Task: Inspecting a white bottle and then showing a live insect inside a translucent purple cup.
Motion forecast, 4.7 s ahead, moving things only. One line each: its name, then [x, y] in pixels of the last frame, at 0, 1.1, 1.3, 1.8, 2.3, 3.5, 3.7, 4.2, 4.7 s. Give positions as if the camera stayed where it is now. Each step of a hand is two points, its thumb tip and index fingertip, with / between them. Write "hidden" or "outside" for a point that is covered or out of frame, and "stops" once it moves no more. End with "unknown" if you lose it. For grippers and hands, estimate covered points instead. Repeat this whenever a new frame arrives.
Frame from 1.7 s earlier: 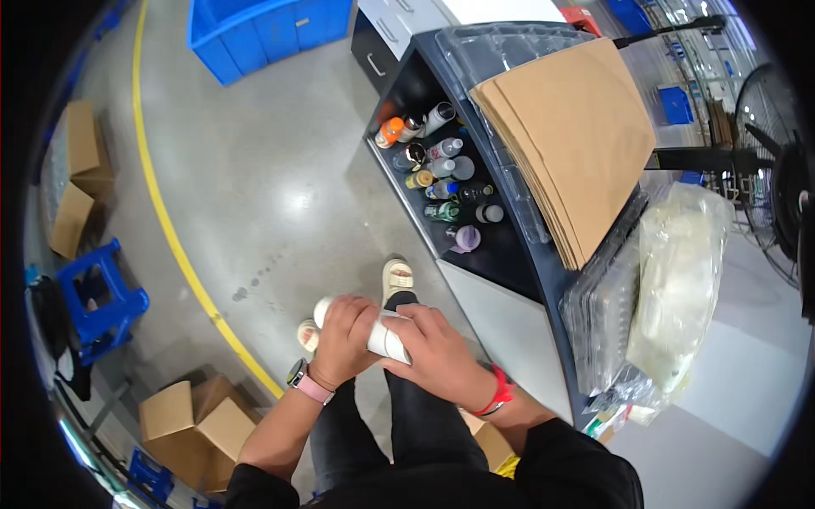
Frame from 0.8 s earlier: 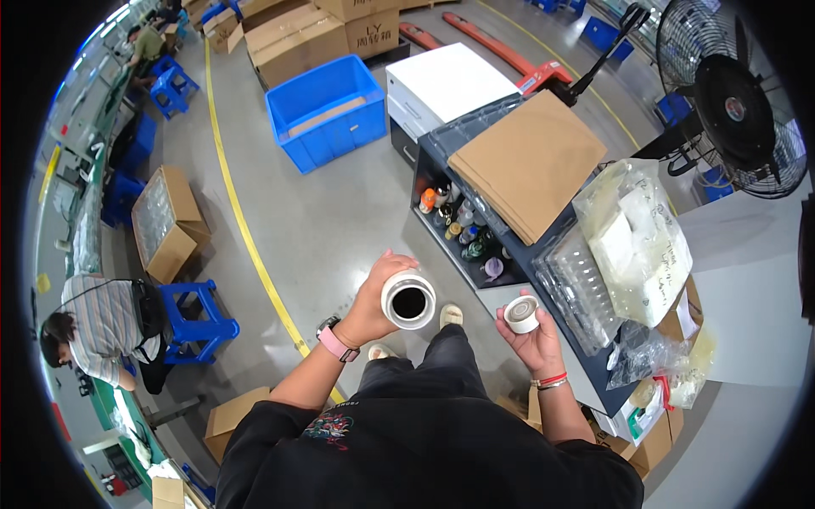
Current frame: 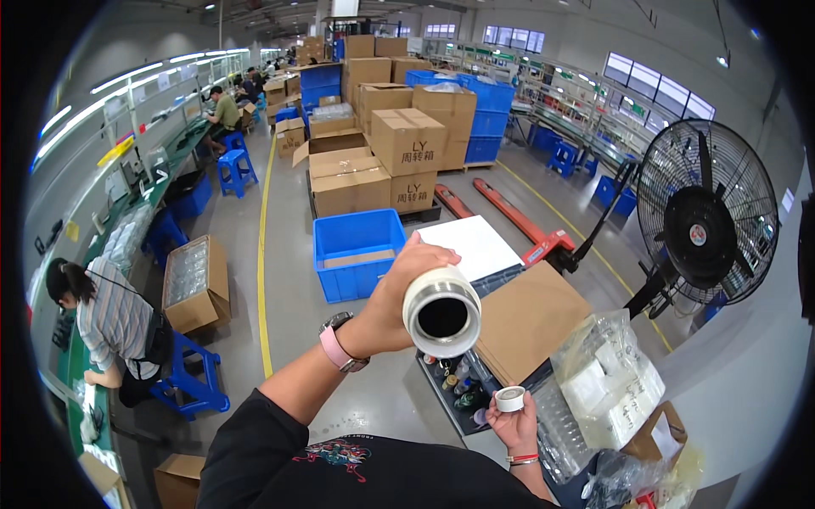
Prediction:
white thermos bottle: [441, 305] [478, 376] [473, 405] [480, 465] outside [487, 464] [494, 441] [510, 408] [467, 432]
left hand: [456, 332]/[450, 267] [478, 383]/[508, 291] [488, 411]/[520, 352] [465, 410]/[500, 423] [473, 441]/[523, 481] [455, 386]/[504, 419] [465, 375]/[508, 391] [481, 354]/[527, 356] [434, 390]/[468, 393]
right hand: [530, 392]/[512, 384] [501, 391]/[485, 388] [501, 393]/[485, 390] [493, 397]/[475, 396] [489, 395]/[472, 395] [477, 395]/[462, 395] [483, 395]/[467, 396] [483, 384]/[467, 387] [463, 368]/[453, 375]

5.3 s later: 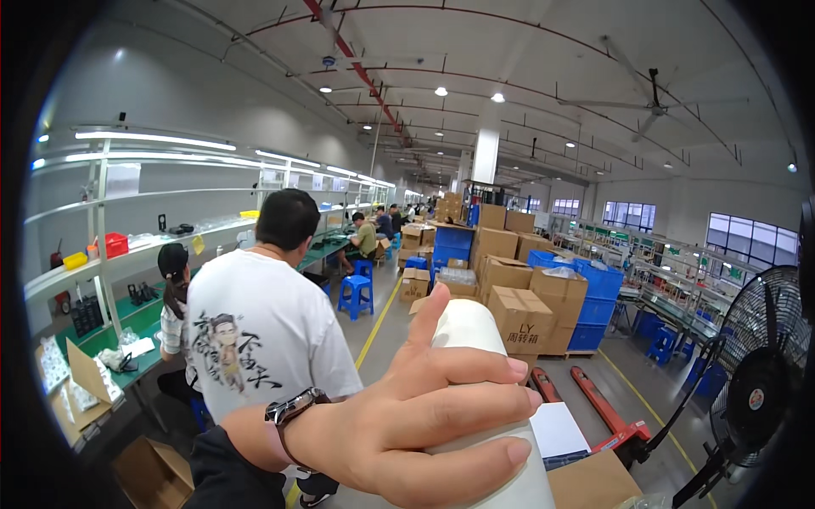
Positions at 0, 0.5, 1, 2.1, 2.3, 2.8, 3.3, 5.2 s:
white thermos bottle: [490, 439] [445, 417] [447, 439] [456, 385] [446, 405] [429, 478] [426, 447] [447, 464]
left hand: [492, 449]/[506, 453] [449, 422]/[457, 415] [447, 421]/[457, 411] [457, 396]/[466, 392] [447, 410]/[457, 403] [431, 458]/[443, 450] [430, 467]/[436, 407] [450, 441]/[462, 440]

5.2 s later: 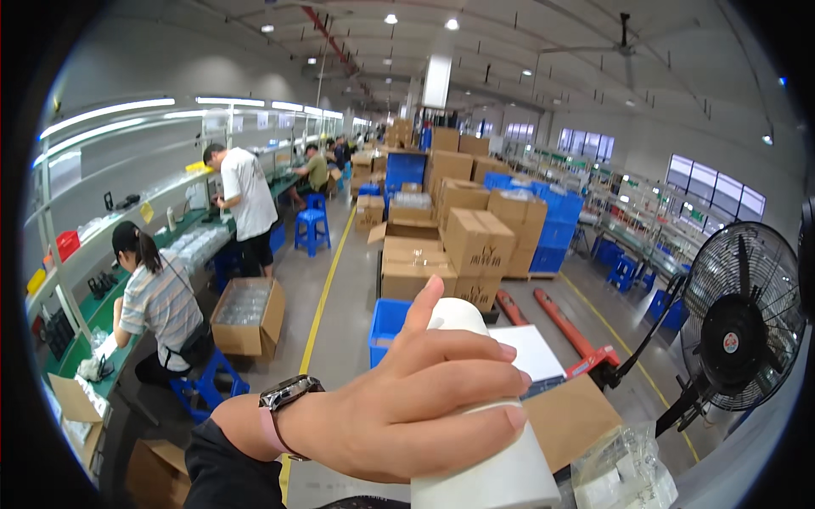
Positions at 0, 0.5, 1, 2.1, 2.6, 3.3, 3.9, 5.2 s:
white thermos bottle: [484, 456] outside [469, 436] [489, 418] [662, 497] [501, 371] [362, 361] [371, 476]
white bottle cap: hidden hidden hidden hidden hidden hidden [469, 483] [497, 499]
left hand: [475, 420]/[504, 428] [538, 488]/outside [473, 433]/[492, 441] [485, 416]/[524, 450] unknown

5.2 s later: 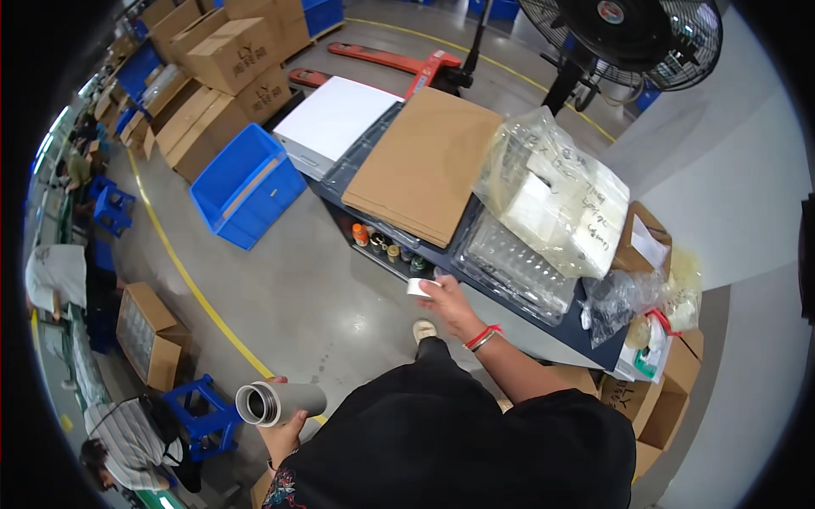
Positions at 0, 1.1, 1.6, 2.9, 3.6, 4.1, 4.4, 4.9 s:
white thermos bottle: [285, 401] [317, 389] [356, 403] [338, 390] [341, 394] [339, 393] [349, 390] [357, 384]
white bottle cap: [422, 288] [516, 254] stops
purple lid with straw and strap: hidden hidden [446, 269] [444, 275] [400, 202] stops
left hand: [306, 412]/[272, 381] [347, 400]/[308, 373] [375, 397]/[347, 397] [356, 386]/[332, 385] [361, 398]/[329, 383] [361, 395]/[328, 382] [367, 387]/[341, 385] [375, 383]/[347, 378]
right hand: [421, 281]/[428, 282] [436, 318]/[435, 301] [446, 275]/[455, 256] [441, 283]/[454, 264] [417, 198]/[406, 196] [412, 280]/[412, 269] [439, 294]/[440, 270] [438, 289]/[438, 270]

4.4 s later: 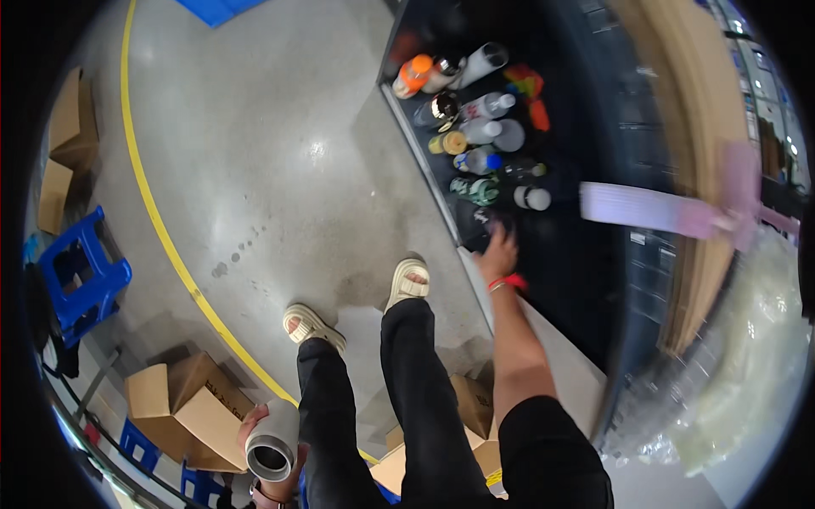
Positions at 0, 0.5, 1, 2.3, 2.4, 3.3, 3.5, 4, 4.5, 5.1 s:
white thermos bottle: [274, 440] [288, 419] outside hidden hidden hidden hidden hidden hidden hidden
translucent purple cup: [490, 223] [478, 225] [502, 482] hidden hidden hidden hidden hidden hidden hidden
left hand: [311, 448]/[256, 414] [323, 427]/[269, 396] unknown
right hand: [474, 255]/[500, 223] [474, 241]/[493, 216] [485, 508]/[631, 464] unknown

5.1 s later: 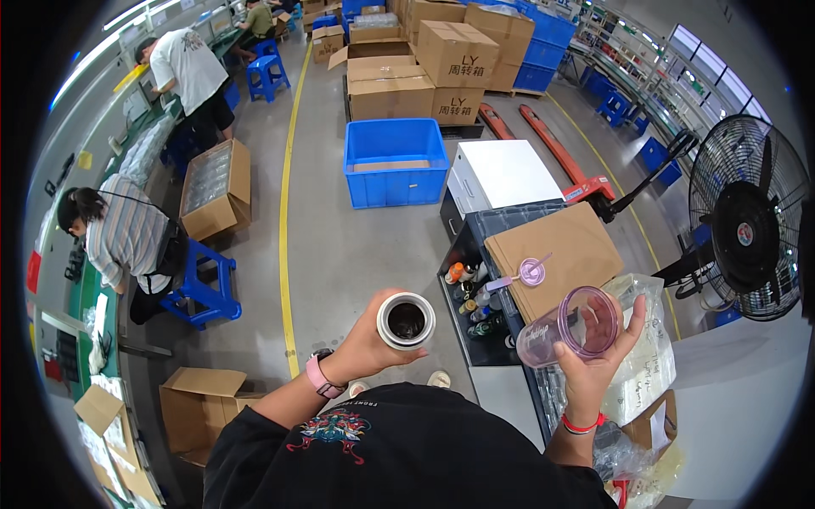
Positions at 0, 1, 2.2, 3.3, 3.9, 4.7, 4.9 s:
white thermos bottle: [405, 322] [381, 292] [372, 299] [361, 292] [358, 280] [361, 294] [353, 286]
translucent purple cup: [570, 328] [557, 314] hidden [550, 316] [550, 317] [546, 319] hidden
left hand: [425, 358]/[412, 296] [388, 294]/[384, 268] [371, 284]/[372, 276] [360, 274]/[364, 269] [380, 310]/[360, 255] [380, 325]/[366, 268] [375, 313]/[358, 270]
right hand: [558, 343]/[640, 295] [548, 328]/[624, 280] unknown

